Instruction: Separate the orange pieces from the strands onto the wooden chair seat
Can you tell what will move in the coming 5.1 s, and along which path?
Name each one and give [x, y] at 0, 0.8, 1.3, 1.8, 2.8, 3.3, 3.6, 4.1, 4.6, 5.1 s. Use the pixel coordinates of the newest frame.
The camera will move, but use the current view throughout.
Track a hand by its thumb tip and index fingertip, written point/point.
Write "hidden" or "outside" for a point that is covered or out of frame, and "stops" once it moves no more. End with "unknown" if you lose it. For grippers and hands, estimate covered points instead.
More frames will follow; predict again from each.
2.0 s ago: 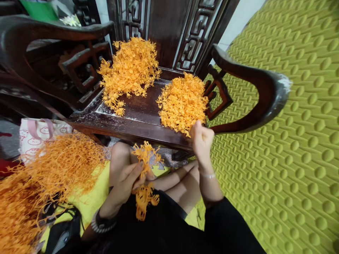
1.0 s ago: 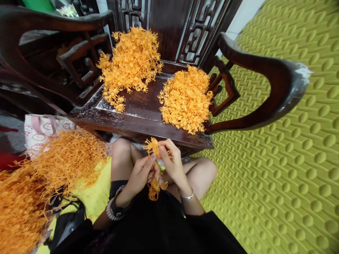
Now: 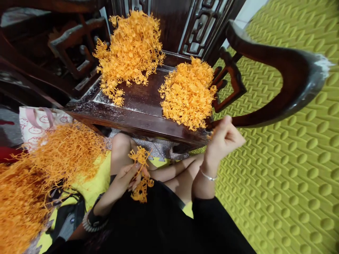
branched orange plastic strand: [141, 174] [156, 176] [161, 186] [149, 176] [152, 180] [162, 187] [163, 188] [141, 161] [155, 145] [156, 151]
handful of small orange pieces: [210, 135] [202, 164] [194, 191] [186, 178] [173, 159] [197, 172] [215, 169] [216, 102] [205, 121] hidden
left hand: [140, 163]/[146, 176] [161, 164]/[161, 180] [164, 192]/[153, 211] [150, 171]/[144, 191] [154, 169]/[152, 181] [156, 184]/[150, 200] [156, 181]/[152, 195] [142, 148]/[144, 159] [149, 136]/[153, 138] [148, 140]/[154, 135]
right hand: [229, 113]/[218, 133] [152, 154]/[166, 164] [182, 172]/[191, 193] [226, 127]/[220, 148] [162, 161]/[175, 172] [187, 157]/[190, 185] [209, 160]/[200, 185] [205, 102]/[207, 101] [192, 117]/[192, 112] [159, 148]/[155, 149]

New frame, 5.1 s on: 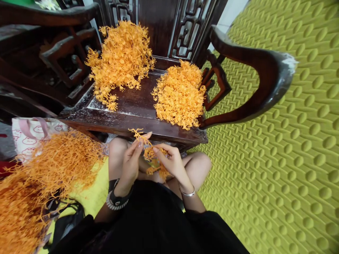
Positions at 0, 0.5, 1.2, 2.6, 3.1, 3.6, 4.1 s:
branched orange plastic strand: [150, 152] [157, 160] [156, 163] [149, 162] [152, 164] [149, 161] [161, 168]
left hand: [142, 142]/[147, 136] [146, 141]/[151, 142] [151, 148]/[152, 142] [147, 154]/[149, 153] [154, 155]/[154, 149] [138, 144]/[136, 146] [145, 151]/[135, 141]
right hand: [153, 149]/[150, 150] [166, 152]/[167, 157] [166, 147]/[163, 149] [149, 158]/[152, 159] [156, 155]/[157, 168] [165, 154]/[158, 159] [167, 154]/[162, 166]

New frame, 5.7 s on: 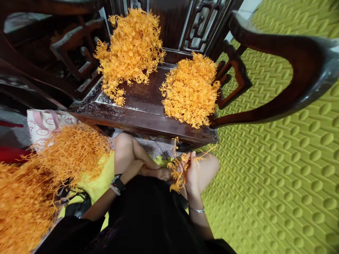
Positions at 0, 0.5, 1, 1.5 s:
branched orange plastic strand: [181, 167] [185, 167] [193, 166] [184, 169]
single small orange piece: hidden hidden [154, 144] [176, 120]
left hand: [148, 165]/[148, 169] [143, 131]/[137, 140] [165, 146]/[159, 150] [176, 116]/[177, 118]
right hand: [192, 152]/[186, 162] [205, 157]/[193, 168] [212, 156]/[200, 166] [197, 152]/[193, 159]

